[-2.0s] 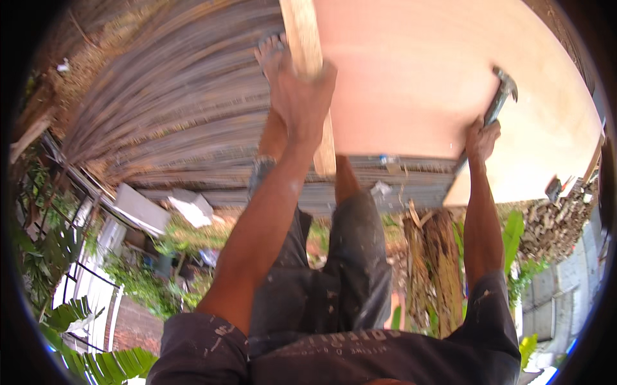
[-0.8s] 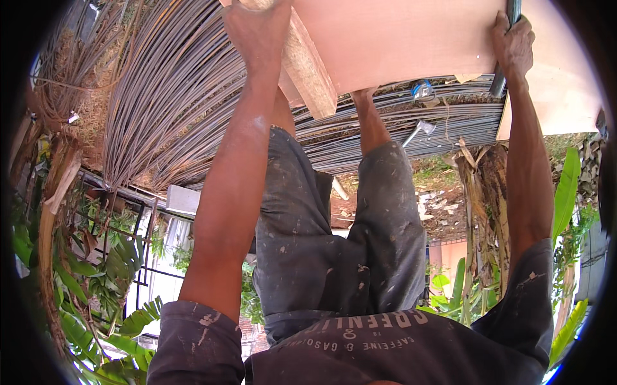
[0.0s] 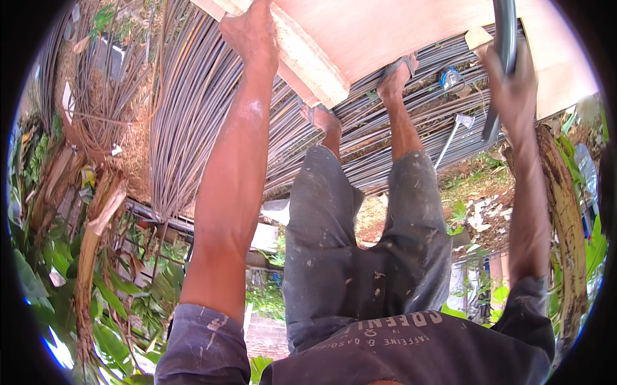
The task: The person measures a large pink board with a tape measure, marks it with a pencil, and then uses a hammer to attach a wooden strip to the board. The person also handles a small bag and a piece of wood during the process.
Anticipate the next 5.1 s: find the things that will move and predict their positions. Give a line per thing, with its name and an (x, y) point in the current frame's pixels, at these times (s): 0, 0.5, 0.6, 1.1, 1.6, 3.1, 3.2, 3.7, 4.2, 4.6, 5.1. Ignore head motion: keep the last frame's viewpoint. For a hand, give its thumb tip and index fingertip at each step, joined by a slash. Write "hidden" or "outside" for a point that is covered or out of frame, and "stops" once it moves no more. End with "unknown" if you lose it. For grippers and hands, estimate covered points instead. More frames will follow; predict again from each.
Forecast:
claw hammer: (504, 53) (329, 151) (331, 138) (336, 138) (347, 132) (398, 161) (404, 168) (390, 188) (393, 188) (388, 180) (348, 127)
wooden strip: (270, 34) (284, 24) (284, 22) (271, 13) (273, 8) (296, 11) (296, 11) (277, 11) outside (216, 14) (227, 1)
left hand: outside/(252, 4) outside/(274, 7) outside/(274, 6) outside (289, 2)/(270, 3) (230, 6)/(213, 10) (222, 10)/outside (264, 15)/outside (204, 4)/(175, 3) outside outside
right hand: (479, 48)/(491, 48) (327, 167)/(335, 140) (327, 154)/(337, 127) (331, 152)/(330, 123) (342, 143)/(347, 115) (387, 164)/(388, 168) (394, 171)/(393, 174) (392, 178)/(387, 180) (395, 177)/(390, 181) (387, 168)/(385, 165) (326, 116)/(333, 110)

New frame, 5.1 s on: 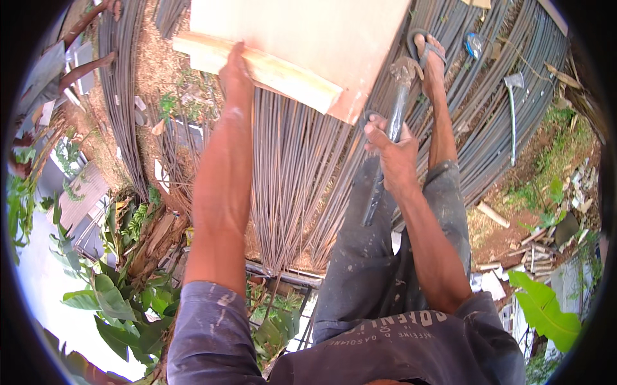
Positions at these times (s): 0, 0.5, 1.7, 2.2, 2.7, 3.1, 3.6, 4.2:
claw hammer: (392, 133) (394, 128) (400, 146) (383, 138) (391, 138) (367, 170) (368, 168) (405, 162)
wooden strip: (258, 69) (269, 68) (277, 71) (286, 70) (283, 69) (286, 66) stops
left hand: (239, 41)/(244, 50) (271, 51)/(277, 62) (277, 48)/(282, 64) (278, 46)/(276, 55) (275, 40)/(275, 55) (268, 43)/(265, 63) (272, 42)/(271, 58) (270, 39)/(270, 54)
right hand: (367, 129)/(375, 123) (367, 121)/(378, 112) (382, 129)/(388, 130) (380, 98)/(377, 105) (393, 99)/(382, 107) (399, 149)/(364, 161) (395, 147)/(361, 161) (393, 163)/(395, 143)

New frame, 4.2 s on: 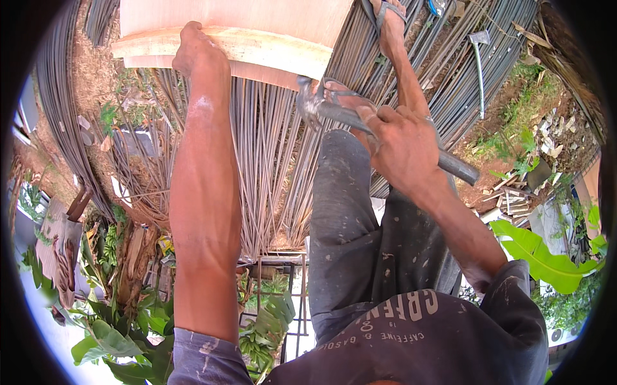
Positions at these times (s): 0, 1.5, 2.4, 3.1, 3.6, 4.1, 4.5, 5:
claw hammer: (378, 130) (338, 24) (343, 48) (429, 77) (432, 102) (363, 133) (380, 112) (347, 12)
wooden strip: (224, 46) (250, 87) (250, 87) (250, 87) (253, 55) (263, 44) (258, 60) (248, 54)
small bunch of nails: hidden (280, 122) (303, 85) hidden hidden hidden hidden outside
left hand: (198, 22)/(200, 40) (264, 113)/(262, 101) (284, 85)/(268, 77) (385, 99)/(391, 98) outside outside outside outside
right hand: (364, 133)/(363, 111) (285, 34)/(302, 11) (341, 85)/(328, 62) (405, 95)/(413, 75) (422, 55)/(425, 82) (344, 93)/(362, 116) (361, 82)/(374, 94) (311, 37)/(329, 21)

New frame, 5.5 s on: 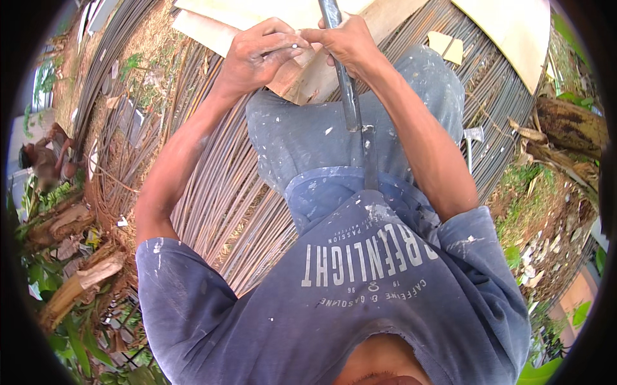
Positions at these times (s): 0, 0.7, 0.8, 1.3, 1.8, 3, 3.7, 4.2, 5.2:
claw hammer: (337, 38) (338, 68) (335, 67) (360, 80) (373, 75) (357, 64) (377, 52) (371, 57) (385, 56)
wooden strip: (246, 19) (264, 37) (260, 36) hidden hidden hidden hidden hidden hidden
left hand: (297, 52)/(305, 42) (280, 45)/(288, 41) (277, 45)/(285, 42) (282, 48)/(289, 45) (280, 49)/(296, 41) (288, 54)/(297, 42) (290, 55)/(300, 41) (303, 51)/(296, 32) (295, 43)/(292, 42)
right hand: (299, 35)/(318, 40) (298, 34)/(301, 35) (294, 32)/(307, 36) (315, 26)/(330, 32) (363, 81)/(374, 85) (368, 83)/(376, 74) (377, 73)/(382, 68) (372, 77)/(379, 74) (383, 75)/(396, 86)

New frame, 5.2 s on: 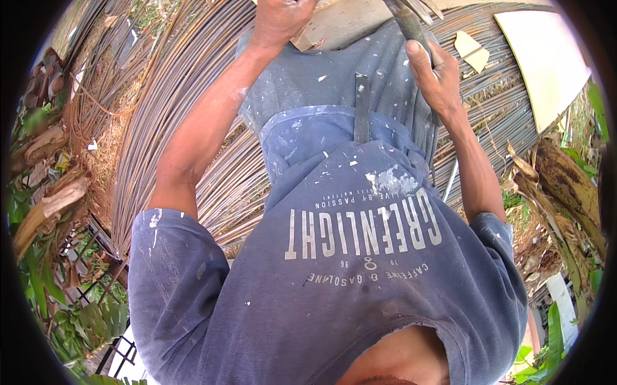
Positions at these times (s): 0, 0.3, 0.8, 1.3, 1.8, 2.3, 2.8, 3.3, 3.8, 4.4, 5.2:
claw hammer: (413, 29) (409, 37) (411, 44) (405, 45) (399, 43) (387, 30) (407, 28) (412, 26) (390, 26) (446, 65) (416, 58)
right hand: (404, 45)/(412, 62) (402, 56)/(405, 66) (406, 64)/(405, 67) (400, 65)/(399, 69) (396, 63)/(402, 69) (386, 51)/(397, 53) (390, 47)/(401, 46) (400, 44)/(403, 43) (396, 57)/(396, 47) (443, 71)/(438, 90) (414, 56)/(411, 79)

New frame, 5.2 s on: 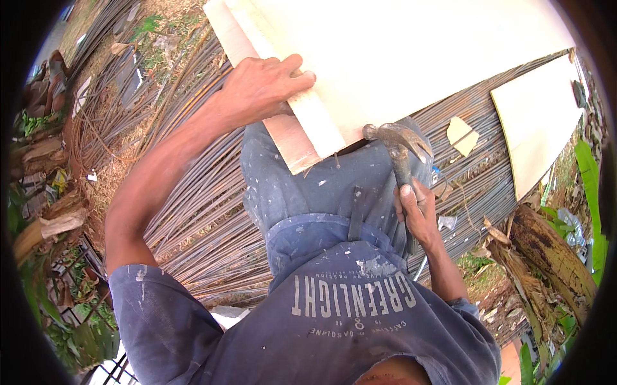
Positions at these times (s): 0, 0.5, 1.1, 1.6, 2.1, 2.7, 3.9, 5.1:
claw hammer: (405, 183) (398, 196) (406, 181) (391, 176) (384, 183) (399, 188) (417, 192) (430, 181)
wooden strip: (284, 77) (286, 84) (282, 80) (284, 82) (279, 80) (292, 80) (305, 85) (304, 72)
left hand: (289, 99)/(305, 79) (282, 105)/(296, 83) (281, 102)/(297, 88) (281, 101)/(300, 86) (277, 101)/(297, 87) (295, 93)/(304, 84) (301, 86)/(305, 79) (307, 78)/(311, 69)
right hand: (403, 187)/(398, 197) (396, 210)/(410, 189) (408, 190)/(402, 199) (400, 179)/(384, 201) (396, 180)/(379, 202) (388, 204)/(403, 176) (405, 199)/(406, 188) (417, 221)/(413, 200)

